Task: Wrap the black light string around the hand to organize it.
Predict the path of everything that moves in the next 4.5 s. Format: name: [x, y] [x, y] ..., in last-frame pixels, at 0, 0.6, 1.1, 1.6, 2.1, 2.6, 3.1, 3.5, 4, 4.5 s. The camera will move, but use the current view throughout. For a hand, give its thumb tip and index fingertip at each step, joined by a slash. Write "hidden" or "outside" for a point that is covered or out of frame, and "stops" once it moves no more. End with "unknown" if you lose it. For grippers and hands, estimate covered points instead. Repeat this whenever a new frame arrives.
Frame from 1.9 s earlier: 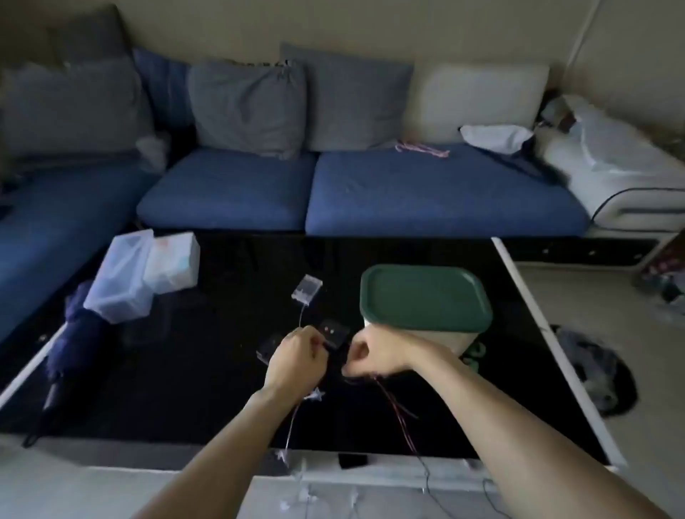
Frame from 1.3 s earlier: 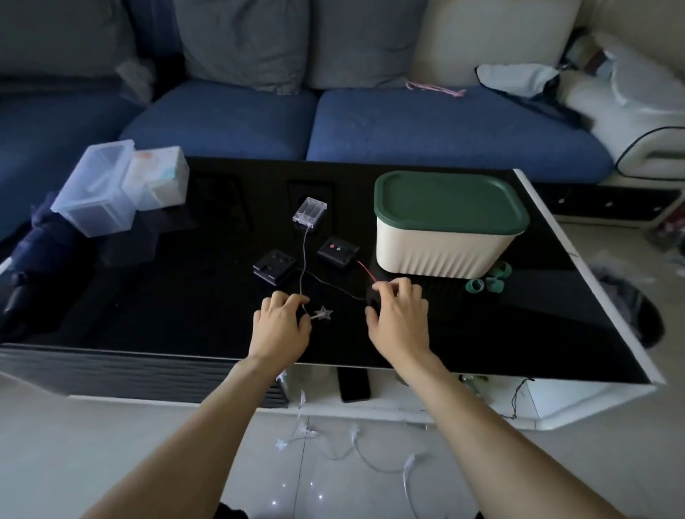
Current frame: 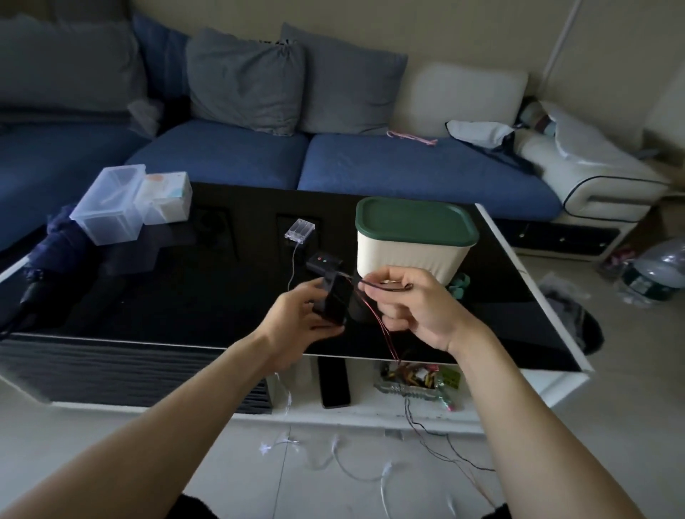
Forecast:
black light string with battery box: [336, 300] [390, 435] [356, 396] [344, 416] [333, 445] [327, 417] [347, 401] [352, 397] [340, 379] [331, 399]
left hand: [329, 299]/[339, 284] [412, 388]/[419, 416] [365, 319]/[390, 328] [365, 340]/[368, 326] [374, 362]/[384, 400] [361, 342]/[354, 369] [361, 331]/[368, 355] [356, 324]/[362, 349] [339, 306]/[363, 308] [349, 321]/[377, 345]
right hand: [360, 293]/[362, 290] [442, 314]/[431, 331] [431, 351]/[430, 370] [373, 402]/[371, 419] [377, 387]/[384, 379] [366, 346]/[365, 368] [367, 320]/[367, 345] [370, 331]/[363, 349] [384, 327]/[377, 356] [347, 388]/[345, 399]

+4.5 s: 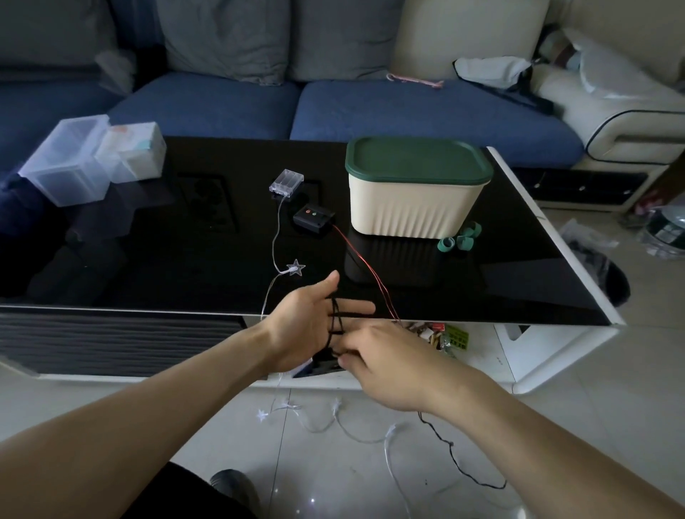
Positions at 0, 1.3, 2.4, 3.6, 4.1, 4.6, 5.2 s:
black light string with battery box: [320, 364] [326, 350] [332, 404] [314, 348] [326, 392] [309, 404] [321, 395]
left hand: [336, 274]/[370, 301] [320, 268]/[342, 286] [379, 327]/[374, 372] [318, 262]/[349, 272] [370, 315]/[394, 351] [366, 328]/[389, 369] [369, 325]/[351, 343]
right hand: [335, 352]/[333, 364] [377, 333]/[379, 344] [368, 344]/[356, 336] [354, 368]/[360, 384] [359, 347]/[353, 347] [356, 344]/[349, 344] [366, 333]/[368, 334]

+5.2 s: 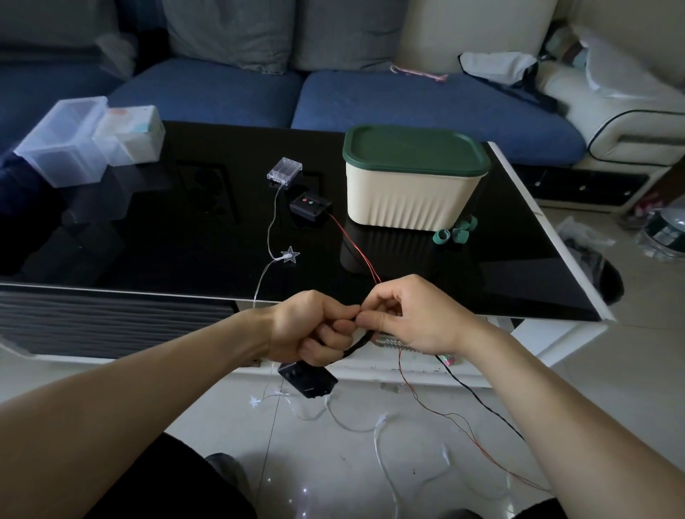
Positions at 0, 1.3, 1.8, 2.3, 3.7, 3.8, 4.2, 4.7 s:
black light string with battery box: [308, 378] [326, 329] [320, 373] [333, 381] [318, 339] [316, 345] [326, 362] [318, 377]
left hand: [358, 311]/[339, 327] [332, 263]/[350, 267] [353, 317]/[363, 335] [366, 290]/[379, 331] [319, 242]/[348, 258] [329, 251]/[353, 268] [363, 269]/[379, 316] [374, 294]/[389, 348]
right hand: [355, 318]/[358, 320] [352, 326]/[345, 328] [349, 335]/[375, 312] [370, 299]/[368, 301] [339, 334]/[349, 351] [332, 339]/[341, 359] [349, 324]/[354, 328] [378, 316]/[375, 316]

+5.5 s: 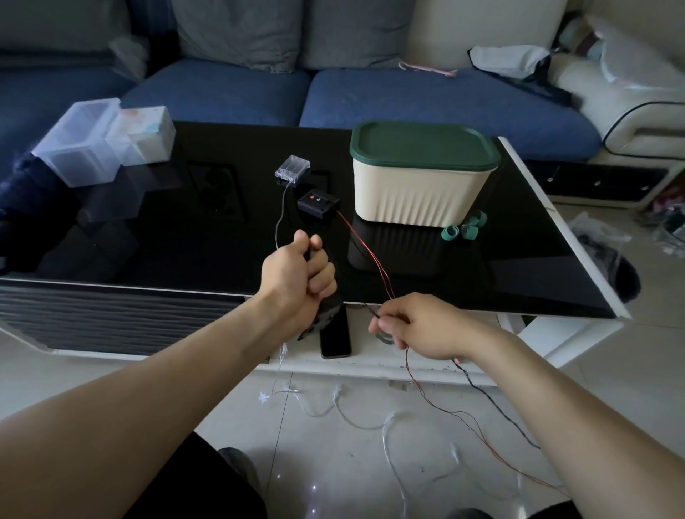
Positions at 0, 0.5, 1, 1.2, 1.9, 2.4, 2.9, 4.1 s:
black light string with battery box: [322, 315] [342, 335] [345, 375] [339, 372] [344, 380] [344, 368] [346, 340] [326, 366]
left hand: [304, 234]/[321, 247] [341, 249]/[368, 270] [392, 284]/[388, 322] [382, 295]/[403, 334] [393, 320]/[409, 336] [383, 297]/[409, 322] [352, 261]/[375, 269] [376, 292]/[375, 323]
right hand: [380, 318]/[371, 333] [359, 302]/[354, 309] [374, 314]/[373, 299] [400, 315]/[397, 311] [386, 280]/[386, 291] [390, 283]/[400, 305] [407, 338]/[409, 359] [380, 344]/[391, 344]

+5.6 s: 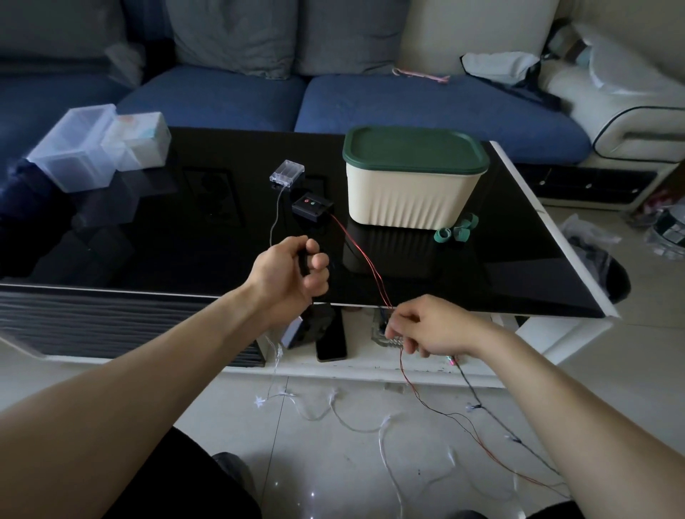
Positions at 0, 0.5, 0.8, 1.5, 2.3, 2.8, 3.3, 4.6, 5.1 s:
black light string with battery box: [307, 326] [321, 352] [339, 384] [334, 344] [330, 342] [322, 383] [314, 381] [317, 313] [320, 320]
left hand: [309, 242]/[315, 249] [366, 276]/[386, 325] [392, 290]/[391, 335] [354, 266]/[350, 284] [339, 242]/[367, 269] [379, 283]/[388, 347] [380, 271]/[379, 346] [304, 239]/[316, 247] [323, 242]/[339, 250]
right hand: [391, 316]/[390, 337] [354, 320]/[343, 333] [357, 326]/[374, 304] [387, 334]/[387, 307] [345, 336]/[352, 353] [352, 343]/[358, 336] [375, 319]/[357, 309] [392, 315]/[379, 311] [360, 345]/[343, 346]

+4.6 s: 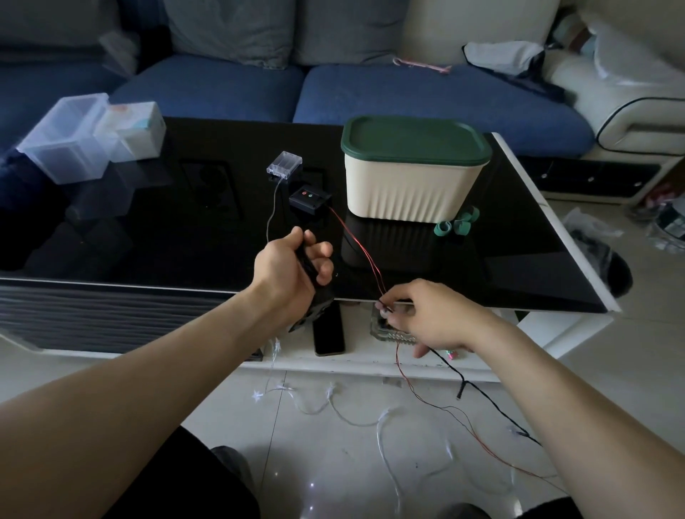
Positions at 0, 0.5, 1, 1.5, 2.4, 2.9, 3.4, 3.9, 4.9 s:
black light string with battery box: [314, 308] [317, 315] [327, 369] [330, 375] [312, 319] [326, 328] [336, 379] [331, 355] [342, 358]
left hand: [300, 232]/[313, 240] [320, 235]/[337, 243] [377, 279]/[380, 333] [377, 297]/[345, 312] [323, 235]/[319, 260] [339, 247]/[359, 262] [377, 300]/[371, 350] [354, 261]/[327, 288] [380, 286]/[383, 310]
right hand: [390, 310]/[377, 306] [357, 341]/[340, 341] [352, 318]/[372, 311] [402, 325]/[406, 331] [398, 288]/[401, 313] [336, 331]/[343, 352] [355, 329]/[378, 317] [366, 291]/[377, 316] [344, 333]/[377, 353]

